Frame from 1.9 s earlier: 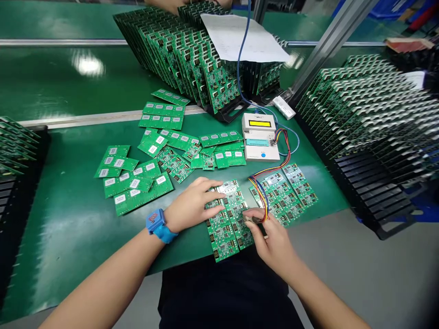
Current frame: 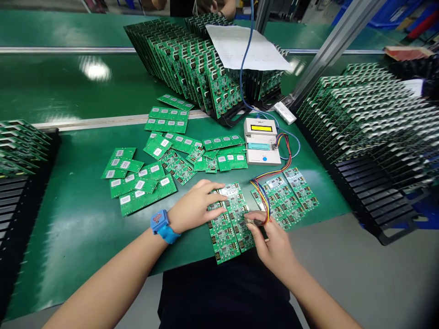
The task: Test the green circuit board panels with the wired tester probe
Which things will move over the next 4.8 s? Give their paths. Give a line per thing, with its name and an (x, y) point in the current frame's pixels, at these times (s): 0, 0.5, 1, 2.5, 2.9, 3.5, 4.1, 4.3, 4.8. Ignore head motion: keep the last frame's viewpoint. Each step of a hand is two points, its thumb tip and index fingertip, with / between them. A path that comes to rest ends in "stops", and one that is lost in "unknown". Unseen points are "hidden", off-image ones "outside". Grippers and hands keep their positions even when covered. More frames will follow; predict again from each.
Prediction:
wired tester probe: (257, 222) (257, 221) (257, 217) (250, 210) stops
right hand: (253, 225)/(247, 218) (253, 226)/(247, 218) (253, 220)/(249, 212) (243, 215)/(241, 206) (243, 214)/(241, 206) (244, 211)/(241, 205) stops

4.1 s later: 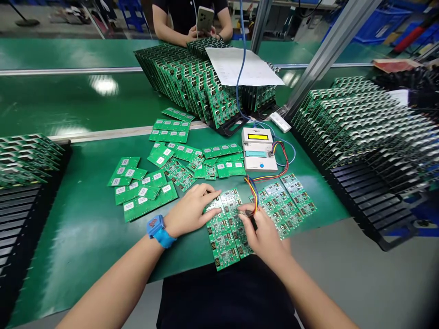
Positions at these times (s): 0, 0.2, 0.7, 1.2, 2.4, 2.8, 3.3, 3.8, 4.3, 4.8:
wired tester probe: (250, 216) (250, 215) (249, 215) (249, 204) (244, 199) stops
right hand: (244, 216)/(239, 211) (244, 216)/(239, 211) (244, 215)/(239, 210) (244, 206)/(242, 199) (237, 201)/(234, 196) stops

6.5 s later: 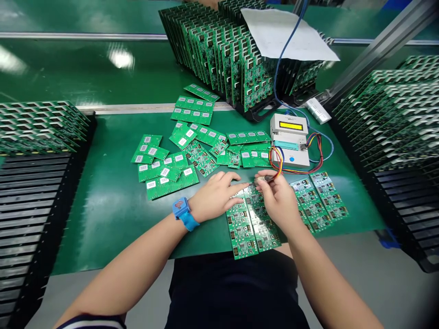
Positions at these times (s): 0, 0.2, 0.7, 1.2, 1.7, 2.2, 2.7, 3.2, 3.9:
wired tester probe: (268, 179) (268, 179) (265, 180) (266, 180) (265, 181) (266, 181) (265, 179) (265, 180) (280, 180)
green circuit board panel: (240, 225) (240, 225) (240, 225) (240, 225) (240, 225) (239, 221) (238, 222) (224, 226) (239, 226)
left hand: (242, 201)/(248, 186) (242, 201)/(248, 186) (243, 200)/(249, 185) (243, 201)/(249, 185) (239, 203)/(241, 192) (248, 260)/(252, 228) (237, 224)/(225, 186) (223, 224)/(211, 190) (241, 220)/(227, 200)
right hand: (260, 181)/(258, 174) (261, 180)/(259, 174) (259, 180)/(255, 176) (259, 181)/(256, 177) (257, 182)/(255, 177) (259, 182)/(256, 178) (262, 181)/(256, 178) (262, 181)/(257, 178) (274, 181)/(272, 174)

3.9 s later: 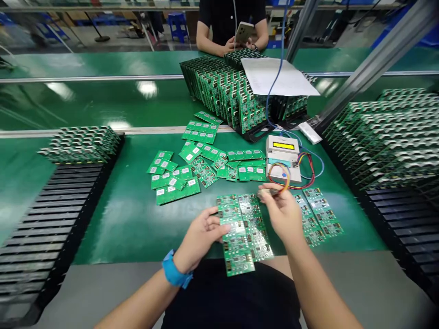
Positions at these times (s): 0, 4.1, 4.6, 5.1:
wired tester probe: (270, 192) hidden hidden (251, 230)
left hand: (233, 225)/(224, 209) (107, 162)/(66, 144) (101, 160)/(67, 147) (19, 133)/(0, 127)

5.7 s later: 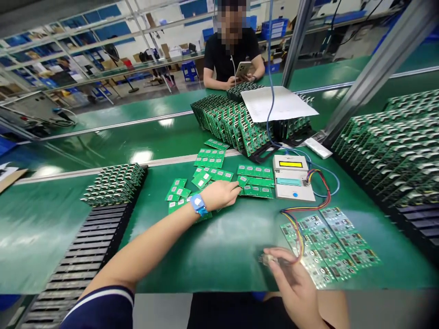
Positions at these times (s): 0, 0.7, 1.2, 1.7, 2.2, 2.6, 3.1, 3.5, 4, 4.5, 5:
wired tester probe: (270, 260) (273, 261) (299, 260) (269, 282) (284, 277) (287, 263) (271, 232) (265, 228) stops
green circuit board panel with labels: (254, 190) (244, 213) (240, 269) (236, 266) (236, 266) (239, 278) (250, 268) (249, 264) (255, 264) stops
small single green circuit board: (247, 189) (249, 202) stops
left hand: (236, 196)/(240, 193) (234, 217)/(239, 197) (242, 247)/(244, 247) (204, 186)/(202, 175) (199, 204)/(191, 188) (249, 258)/(248, 235) (253, 262)/(247, 236) (255, 259)/(249, 237) (254, 257)/(249, 237) (254, 257)/(250, 236) (254, 256)/(255, 243)
right hand: (275, 264)/(271, 255) (277, 265)/(275, 255) (297, 263)/(293, 246) (268, 289)/(259, 269) (281, 283)/(276, 263) (286, 267)/(281, 253) (266, 230)/(266, 220) (261, 228)/(260, 219) (259, 230)/(257, 220) stops

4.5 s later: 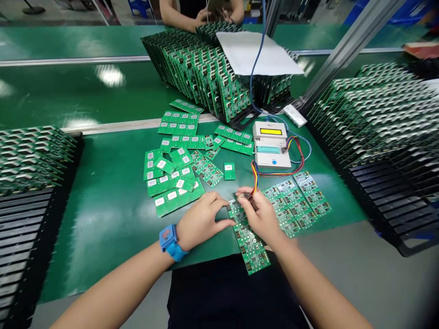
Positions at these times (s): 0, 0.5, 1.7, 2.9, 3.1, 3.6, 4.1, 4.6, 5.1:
wired tester probe: (246, 196) (247, 197) (248, 195) (255, 212) (254, 212) stops
green circuit board panel with labels: (248, 237) (245, 236) (254, 242) (239, 239) (239, 238) (239, 239) (244, 237) stops
left hand: (235, 226)/(231, 207) (235, 225)/(236, 213) (248, 260)/(256, 233) (237, 230)/(231, 203) stops
right hand: (242, 199)/(238, 191) (242, 198)/(238, 192) (243, 198)/(239, 191) (252, 213)/(251, 203) (251, 215)/(249, 205) (248, 215)/(245, 205) (246, 215)/(240, 206) stops

